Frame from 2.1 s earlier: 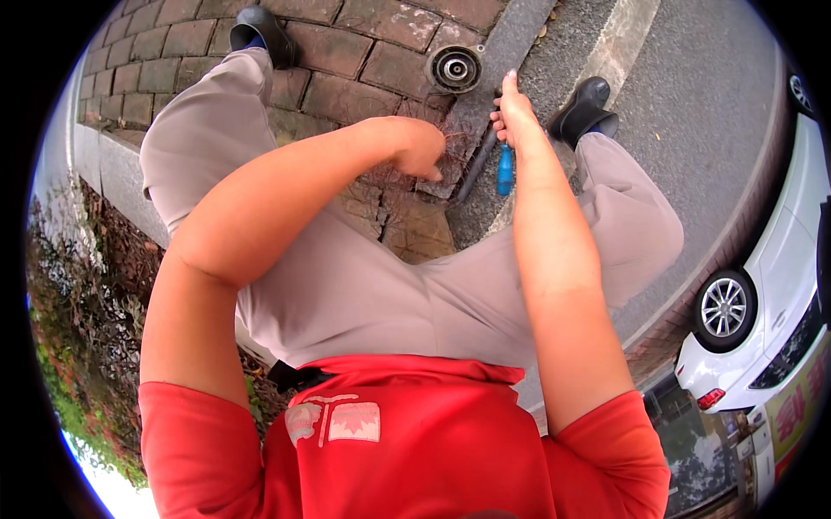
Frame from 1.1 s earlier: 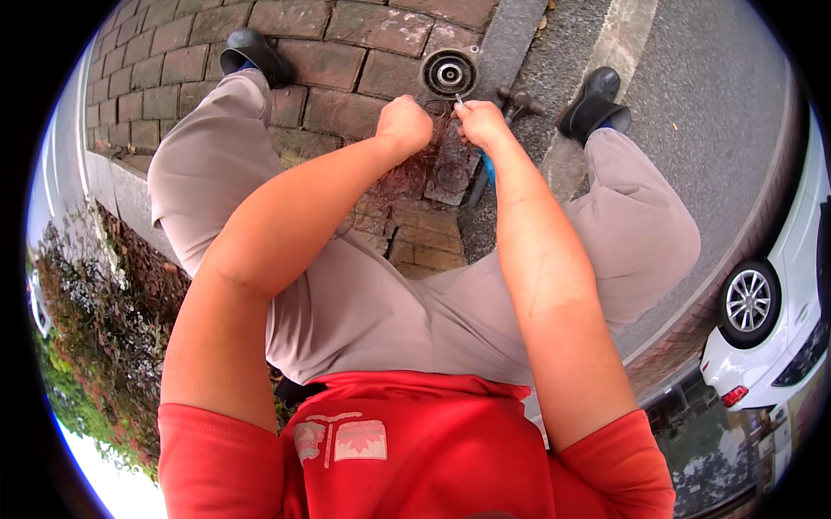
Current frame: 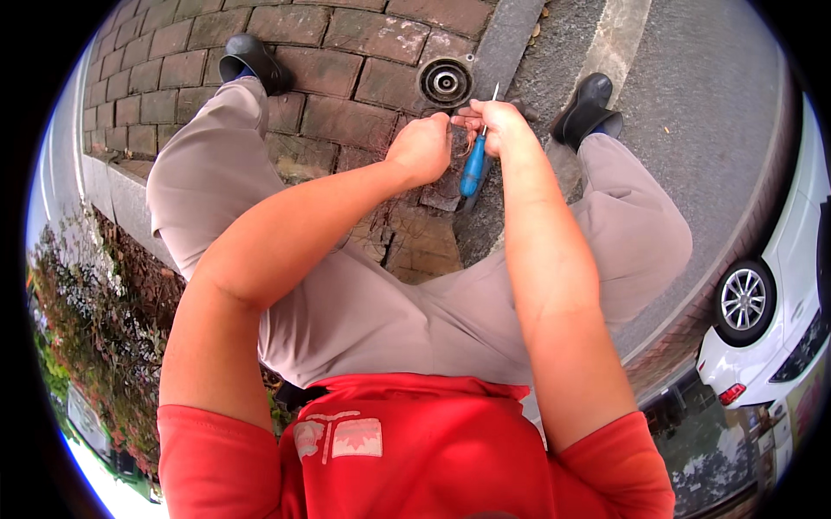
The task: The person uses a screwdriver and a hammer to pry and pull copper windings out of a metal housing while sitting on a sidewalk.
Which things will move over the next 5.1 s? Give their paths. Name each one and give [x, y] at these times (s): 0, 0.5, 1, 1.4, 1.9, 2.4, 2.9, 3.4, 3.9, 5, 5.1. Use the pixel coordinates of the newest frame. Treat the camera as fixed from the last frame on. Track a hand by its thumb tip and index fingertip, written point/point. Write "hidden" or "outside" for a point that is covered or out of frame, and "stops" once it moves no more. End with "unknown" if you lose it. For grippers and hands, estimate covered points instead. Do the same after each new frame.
blue-handled screwdriver: [478, 151] [463, 141] [469, 135] [461, 148] [456, 223] [507, 255] [516, 126] [512, 121] [501, 260] [521, 113] [518, 117]
tangled bundle of copper wire: [413, 195] [424, 191] [435, 185] [406, 205] [399, 184] [405, 150] [408, 160] [393, 155] [378, 161] [391, 162] [384, 157]
left hand: [448, 135]/[440, 135] [450, 136]/[444, 135] [449, 137]/[442, 139] [435, 150]/[433, 145] [436, 116]/[431, 126] [484, 155]/[484, 157] [489, 154]/[491, 151] [508, 173]/[506, 176] [467, 168]/[472, 149] [506, 185]/[506, 179] [516, 197]/[516, 188]
right hand: [472, 102]/[463, 111] [475, 96]/[469, 99] [473, 83]/[469, 90] [449, 85]/[446, 95] [435, 147]/[438, 157] [504, 189]/[497, 198] [488, 95]/[480, 104] [489, 72]/[486, 80] [491, 182]/[488, 193] [497, 67]/[492, 74] [492, 65]/[486, 74]

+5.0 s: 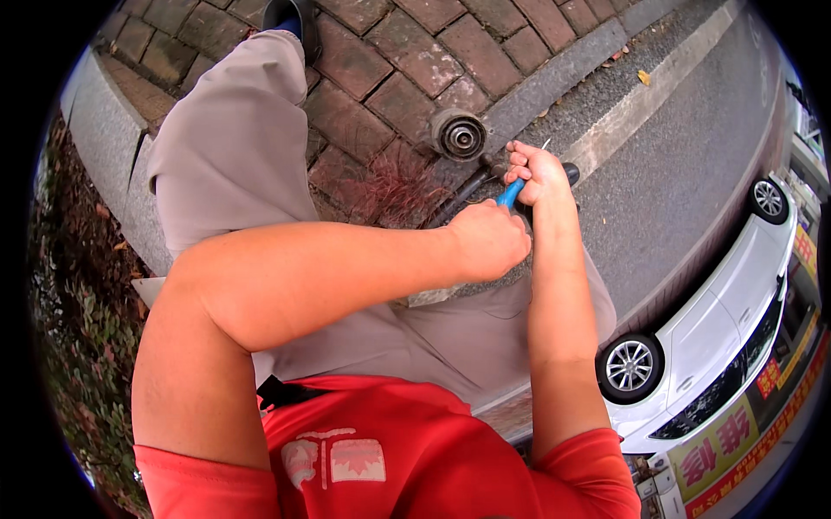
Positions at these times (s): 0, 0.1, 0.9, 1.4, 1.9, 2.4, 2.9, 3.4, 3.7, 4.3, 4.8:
blue-handled screwdriver: [515, 189] [518, 196] [506, 327] [496, 424] [475, 443] [467, 211] [448, 197] [452, 213] [441, 207] [439, 205] [431, 223]
tangled bundle of copper wire: [396, 191] [397, 186] [393, 198] [406, 208] [412, 222] [405, 197] [398, 193] [382, 192] [393, 193] [408, 194] [407, 196]
left hand: [499, 254]/[499, 248] [508, 268]/[509, 260] [439, 260]/[444, 241] [419, 261]/[423, 238] [481, 279]/[468, 265] [422, 281]/[415, 272] [418, 267]/[413, 260] [453, 181]/[468, 167] [431, 148]/[448, 101] [435, 153]/[461, 110] [438, 157]/[462, 112]
right hand: [514, 144]/[508, 148] [517, 146]/[509, 152] [541, 265]/[531, 269] [537, 373]/[521, 374] [503, 403]/[487, 397] [491, 172]/[482, 173] [474, 155]/[466, 160] [468, 169]/[459, 174] [460, 172]/[452, 174] [476, 160]/[462, 168] [461, 171]/[450, 182]

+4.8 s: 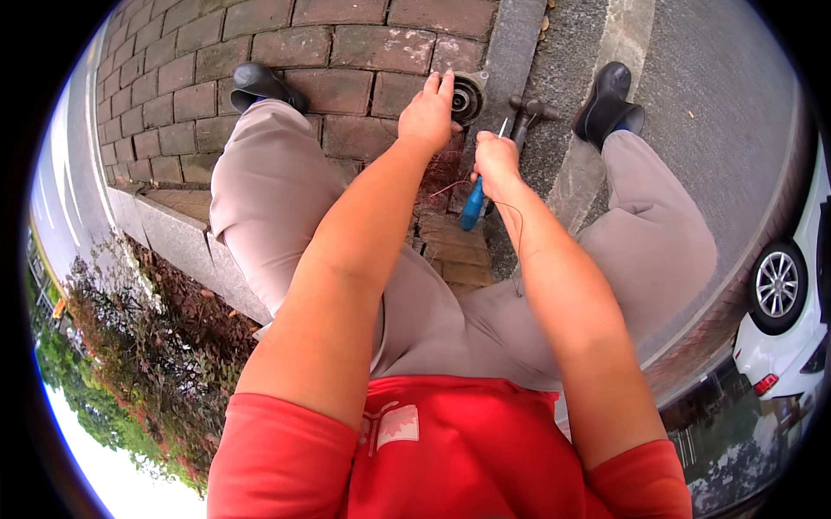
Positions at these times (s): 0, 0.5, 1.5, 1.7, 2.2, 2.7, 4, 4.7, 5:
blue-handled screwdriver: [476, 195] [474, 160] [470, 185] [505, 186] [472, 123] [531, 177] [549, 154] [478, 108] [521, 177]
tangled bundle of copper wire: [439, 179] [434, 177] [436, 179] [439, 199] [427, 206] [423, 181] [433, 177] [423, 182] [429, 208]
left hand: [454, 127]/[447, 74] [449, 125]/[444, 72] [465, 109]/[451, 91] [482, 148]/[476, 149] [469, 156]/[464, 153] [427, 138]/[425, 145] [448, 103]/[444, 107] [439, 122]/[436, 123] [454, 173]/[452, 173]
right hand: [482, 129]/[475, 146] [492, 103]/[480, 115] [505, 113]/[478, 138] [525, 101]/[508, 122] [473, 131]/[479, 139] [473, 125]/[484, 143] [492, 110]/[499, 118] [479, 106]/[486, 127] [512, 88]/[507, 108]

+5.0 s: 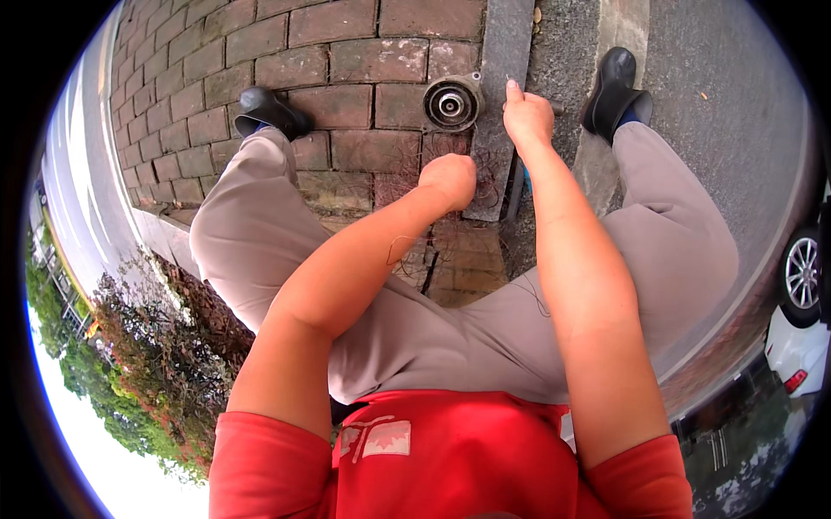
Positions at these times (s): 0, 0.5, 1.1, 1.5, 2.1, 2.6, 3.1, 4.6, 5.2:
blue-handled screwdriver: [527, 178] [546, 136] [490, 105] [532, 173] [520, 185] [499, 180] [483, 169] [429, 194] [444, 172]
tangled bundle of copper wire: [435, 217] [432, 189] [439, 200] [432, 206] [434, 202] [432, 199] [421, 188] [410, 218] [414, 194]
left hand: [457, 180]/[456, 180] [448, 132]/[447, 130] [447, 157]/[451, 154] [449, 176]/[451, 173] [423, 173]/[424, 172] [417, 164]/[415, 164] [443, 115]/[440, 111] [422, 161]/[418, 161] [416, 144]/[415, 139]
right hand: [507, 86]/[506, 107] [476, 136]/[493, 141] [486, 108]/[494, 123] [488, 132]/[493, 140] [503, 155]/[497, 163] [475, 143]/[474, 151] [468, 138]/[462, 146] [446, 136]/[450, 146] [462, 117]/[456, 127]

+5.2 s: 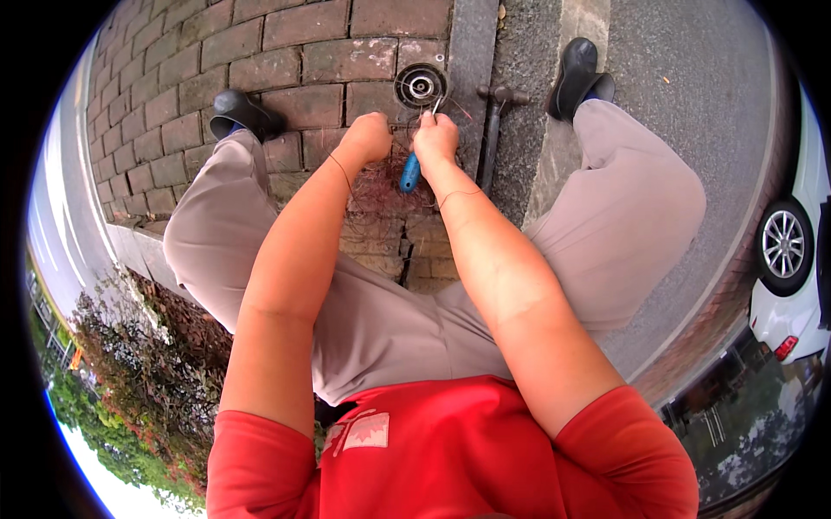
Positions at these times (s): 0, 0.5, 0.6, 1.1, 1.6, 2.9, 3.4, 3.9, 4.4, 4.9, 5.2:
blue-handled screwdriver: [413, 165] [418, 173] [424, 173] [433, 168] [445, 164] [810, 348] [724, 77] outside [628, 15] [473, 92] [341, 79]
tangled bundle of copper wire: [386, 188] [400, 198] [403, 197] [405, 194] [404, 193] [433, 171] [426, 153] [414, 157] [425, 171] [305, 164] [242, 183]
round metal housing: [421, 86] [421, 86] [421, 86] [421, 86] [421, 86] [421, 86] [421, 86] [421, 86] [421, 86] [421, 86] [397, 87]
left hand: [385, 140]/[383, 135] [405, 147]/[403, 151] [406, 146]/[404, 149] [405, 144]/[405, 145] [407, 139]/[404, 142] [389, 216]/[392, 216] [408, 206]/[407, 202] [409, 212]/[425, 195] [396, 187]/[412, 175] [224, 139]/[250, 93] [201, 125]/[222, 75]
right hand: [428, 111]/[423, 121] [427, 113]/[426, 126] [429, 111]/[429, 122] [428, 107]/[431, 118] [428, 102]/[429, 114] outside outside outside outside [450, 47]/[464, 43] [409, 95]/[433, 60]

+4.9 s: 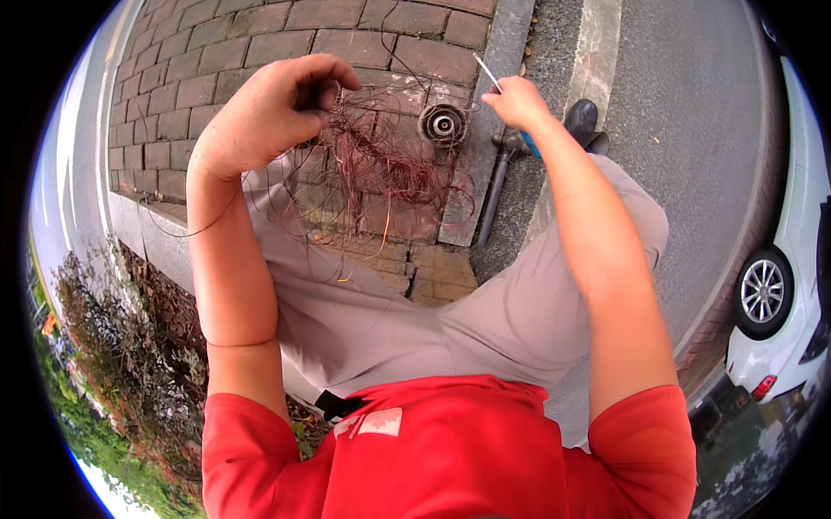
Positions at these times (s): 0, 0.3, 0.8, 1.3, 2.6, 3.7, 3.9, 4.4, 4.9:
blue-handled screwdriver: [526, 138] [453, 105] [447, 103] [472, 27] [419, 96] stops
tangled bundle of copper wire: [383, 162] [328, 162] [329, 164] [339, 118] [280, 85] [334, 162] [338, 177] [272, 110] [225, 53]
round metal housing: [443, 126] [439, 123] [436, 110] [456, 37] stops
left hand: [318, 121]/[353, 91] [305, 101]/[338, 67] [334, 81]/[361, 57] [339, 69]/[364, 48] [158, 67]/[177, 32] [285, 60]/[302, 36] [287, 77]/[307, 51] [154, 48]/[153, 39] [141, 62]/[146, 62]
right hand: [487, 98]/[497, 95] [441, 132]/[465, 105] [436, 130]/[459, 90] [447, 45]/[490, 24] [458, 95]/[481, 62] [414, 268]/[433, 256] [402, 288]/[425, 281] [404, 180]/[384, 196] [465, 114]/[472, 112]

